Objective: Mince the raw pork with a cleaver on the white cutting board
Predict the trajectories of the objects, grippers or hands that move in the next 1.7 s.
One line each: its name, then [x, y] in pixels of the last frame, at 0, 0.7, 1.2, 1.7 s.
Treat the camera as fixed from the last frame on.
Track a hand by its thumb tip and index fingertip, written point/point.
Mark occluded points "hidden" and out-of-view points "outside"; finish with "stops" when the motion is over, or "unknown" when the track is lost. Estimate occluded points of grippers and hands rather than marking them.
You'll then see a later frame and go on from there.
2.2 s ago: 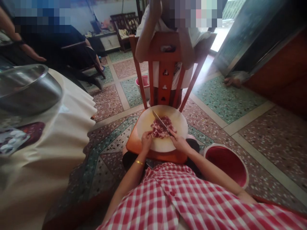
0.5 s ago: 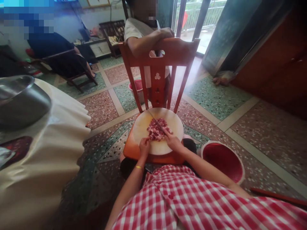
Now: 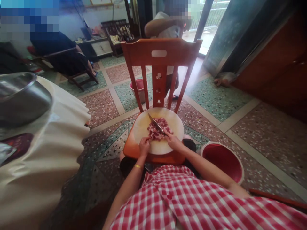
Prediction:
steel cleaver: [155, 123] [177, 125] [162, 117] [155, 124]
right hand: [165, 136]/[163, 128] [185, 145]/[185, 137] [172, 133]/[170, 126] [166, 134]/[163, 126]

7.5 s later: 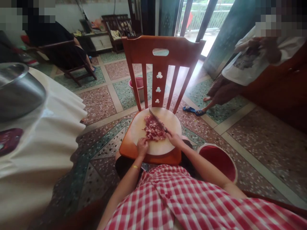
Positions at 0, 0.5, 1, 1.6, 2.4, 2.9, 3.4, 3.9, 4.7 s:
steel cleaver: [157, 120] [155, 125] [153, 114] [152, 127] [153, 125] [155, 126] [163, 136] [156, 130] [153, 129]
right hand: [168, 132]/[166, 125] [165, 136]/[162, 129] [166, 133]/[165, 125] [163, 137]/[160, 130] [164, 137]/[162, 130] [165, 139]/[163, 133] [176, 149]/[175, 146] [168, 146]/[166, 138] [166, 144]/[164, 136]

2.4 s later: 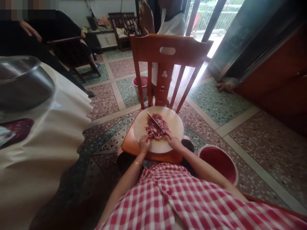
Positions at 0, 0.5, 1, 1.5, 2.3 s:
steel cleaver: [156, 123] [158, 125] [165, 135] [158, 128] [156, 127]
right hand: [167, 135]/[165, 129] [168, 137]/[166, 131] [177, 147]/[177, 145] [170, 144]/[168, 136] [168, 142]/[166, 135]

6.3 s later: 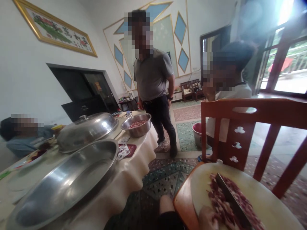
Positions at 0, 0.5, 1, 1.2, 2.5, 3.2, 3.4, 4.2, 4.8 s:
steel cleaver: hidden [238, 199] [226, 182] [227, 196] [227, 198] [220, 183] [220, 174] outside [235, 186]
left hand: [220, 225]/[227, 223] [217, 218]/[224, 220] [210, 207]/[214, 207] [211, 209]/[215, 208] [212, 212]/[216, 213] [213, 213]/[217, 214] [213, 213]/[218, 214] [195, 200]/[196, 200] [214, 210]/[215, 209]

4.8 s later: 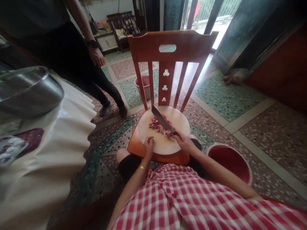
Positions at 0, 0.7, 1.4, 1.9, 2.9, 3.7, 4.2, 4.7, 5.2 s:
steel cleaver: [161, 119] [152, 107] [156, 112] [158, 111] [155, 126] [155, 127] [175, 115] [165, 116] [172, 114]
right hand: [176, 135]/[174, 126] [167, 134]/[165, 124] [171, 133]/[168, 124] [172, 133]/[170, 124] [168, 137]/[165, 130] [169, 138]/[166, 130] [186, 123]/[187, 127] [178, 119]/[181, 122] [190, 134]/[188, 131]

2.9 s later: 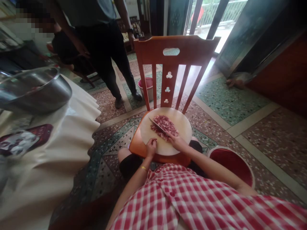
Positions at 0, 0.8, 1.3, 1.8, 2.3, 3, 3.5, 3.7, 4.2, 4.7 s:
steel cleaver: [157, 126] [157, 127] [177, 116] [167, 117] [174, 115] [158, 114] [158, 126] [155, 113] [153, 126] [156, 130]
right hand: [169, 137]/[166, 130] [171, 138]/[168, 130] [188, 124]/[188, 128] [179, 120]/[183, 123] [192, 134]/[189, 132] [173, 136]/[170, 127] [171, 138]/[168, 130] [170, 136]/[167, 127] [169, 140]/[165, 132] [169, 141]/[165, 134]

